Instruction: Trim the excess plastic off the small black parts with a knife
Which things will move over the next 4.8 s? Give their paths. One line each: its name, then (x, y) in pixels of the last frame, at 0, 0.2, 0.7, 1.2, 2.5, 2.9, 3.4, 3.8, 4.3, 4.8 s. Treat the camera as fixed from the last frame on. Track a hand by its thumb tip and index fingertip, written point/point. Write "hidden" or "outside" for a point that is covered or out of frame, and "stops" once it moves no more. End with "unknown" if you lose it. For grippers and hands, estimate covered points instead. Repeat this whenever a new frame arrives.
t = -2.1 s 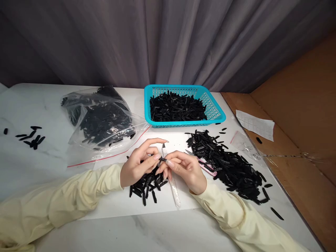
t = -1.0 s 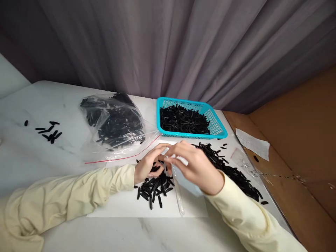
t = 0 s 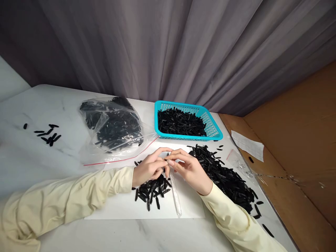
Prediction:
handful of small black plastic parts: hidden hidden hidden (150, 180) (155, 177) (144, 167) (146, 166) (149, 167) (161, 162) (163, 161)
left hand: (167, 162)/(174, 152) (168, 161)/(174, 150) (164, 164)/(172, 164) (131, 189)/(143, 167) (163, 178)/(151, 180) (157, 155)/(153, 164) (158, 153)/(157, 157) (162, 154)/(152, 161) (170, 145)/(167, 153) (176, 152)/(172, 158)
right hand: (169, 161)/(164, 161) (169, 163)/(162, 161) (169, 171)/(161, 169) (188, 188)/(177, 184) (182, 195)/(172, 192) (182, 194)/(172, 192) (182, 194)/(172, 192) (182, 194)/(176, 186) (166, 167)/(167, 172) (182, 162)/(183, 178)

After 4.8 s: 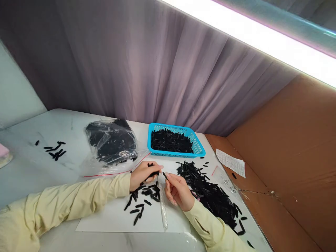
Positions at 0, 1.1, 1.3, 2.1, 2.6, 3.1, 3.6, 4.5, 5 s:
left hand: (163, 165)/(160, 170) (165, 174)/(156, 183) (161, 174)/(154, 184) (160, 172)/(154, 184) (159, 172)/(153, 184) (160, 172)/(153, 186) (161, 175)/(153, 188) stops
right hand: (167, 172)/(169, 188) (163, 177)/(163, 187) (164, 175)/(161, 185) (166, 176)/(162, 183) (165, 179)/(160, 184) (165, 178)/(160, 183) (164, 180)/(162, 183) (164, 179)/(164, 184) (166, 176)/(164, 184)

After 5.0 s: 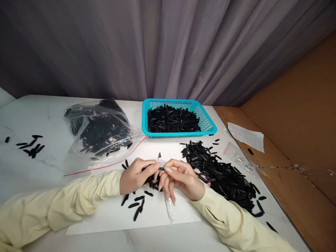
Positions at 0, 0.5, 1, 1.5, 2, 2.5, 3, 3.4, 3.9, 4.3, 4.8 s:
handful of small black plastic parts: (145, 169) (145, 170) (147, 179) (146, 168) (145, 165) (145, 165) (146, 162) (147, 163) (146, 167) (146, 166) (146, 169)
small black plastic part: (162, 169) (162, 170) (162, 171) (176, 125) hidden hidden hidden hidden hidden hidden hidden
small black plastic part: hidden hidden hidden hidden hidden (153, 157) (161, 163) (162, 165) (163, 170) stops
left hand: (159, 164)/(153, 181) (159, 164)/(153, 182) (157, 164)/(152, 183) (157, 151)/(152, 169) (154, 149)/(153, 162) (156, 149)/(151, 164) (161, 155)/(157, 171) (162, 160)/(156, 174) (162, 163)/(156, 179) (162, 162)/(154, 180) (161, 155)/(154, 171)
right hand: (167, 167)/(165, 176) (167, 169)/(166, 175) (167, 171)/(165, 176) (178, 126)/(175, 127) (152, 166)/(148, 162) (159, 162)/(150, 158) (166, 165)/(161, 169) (168, 167)/(162, 169) (167, 172)/(163, 174) (168, 173)/(160, 173) (167, 175)/(160, 174)

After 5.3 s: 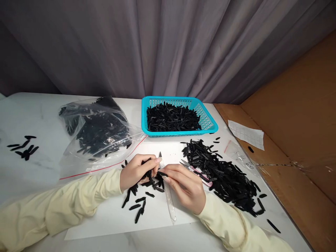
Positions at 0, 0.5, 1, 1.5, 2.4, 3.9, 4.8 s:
handful of small black plastic parts: (148, 170) (148, 168) (147, 170) (147, 168) (146, 163) (145, 168) (146, 168)
small black plastic part: hidden hidden hidden (153, 170) (165, 161) stops
left hand: (162, 158)/(154, 173) (161, 167)/(154, 180) (161, 157)/(155, 172) (160, 156)/(155, 166) (160, 161)/(163, 159) (159, 165)/(165, 161) (160, 164)/(166, 161)
right hand: (168, 177)/(159, 174) (168, 174)/(161, 165) (176, 124)/(174, 113) (151, 172)/(155, 171) (171, 162)/(168, 164) (168, 165)/(164, 164) (172, 159)/(162, 165)

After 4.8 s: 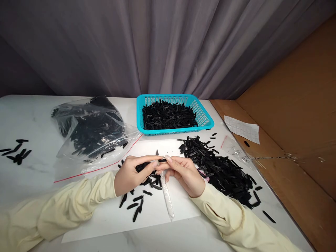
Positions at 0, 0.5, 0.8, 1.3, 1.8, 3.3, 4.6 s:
handful of small black plastic parts: (142, 167) (142, 167) (141, 169) (141, 172) (141, 169) (149, 168) (147, 173)
small black plastic part: hidden hidden hidden hidden hidden (153, 168) (161, 164)
left hand: (156, 162)/(163, 159) (156, 162)/(163, 159) (156, 165)/(165, 158) (155, 166)/(166, 157) (154, 164)/(163, 153) (152, 168)/(164, 151) (156, 169)/(167, 158)
right hand: (168, 157)/(158, 163) (168, 159)/(160, 162) (167, 161)/(161, 166) (167, 162)/(160, 164) (169, 161)/(165, 157) (157, 170)/(145, 170) (163, 163)/(161, 164)

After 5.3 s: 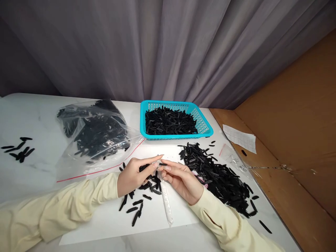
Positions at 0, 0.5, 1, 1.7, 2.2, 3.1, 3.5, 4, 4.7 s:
small black plastic part: (163, 165) (162, 165) (163, 166) (162, 167) (162, 167) (163, 168) (163, 167) (164, 167) (167, 158)
left hand: (156, 164)/(162, 155) (157, 167)/(164, 163) (156, 168)/(165, 164) (155, 168)/(164, 164) (155, 169)/(166, 164) (157, 170)/(168, 164) (157, 170)/(167, 163) (157, 169)/(166, 164) (155, 168)/(163, 155)
right hand: (166, 168)/(161, 160) (167, 167)/(163, 162) (167, 171)/(168, 165) (167, 172)/(161, 169) (167, 171)/(161, 169) (166, 170)/(162, 170) (167, 166)/(160, 172) (168, 164)/(159, 171) (173, 163)/(168, 158)

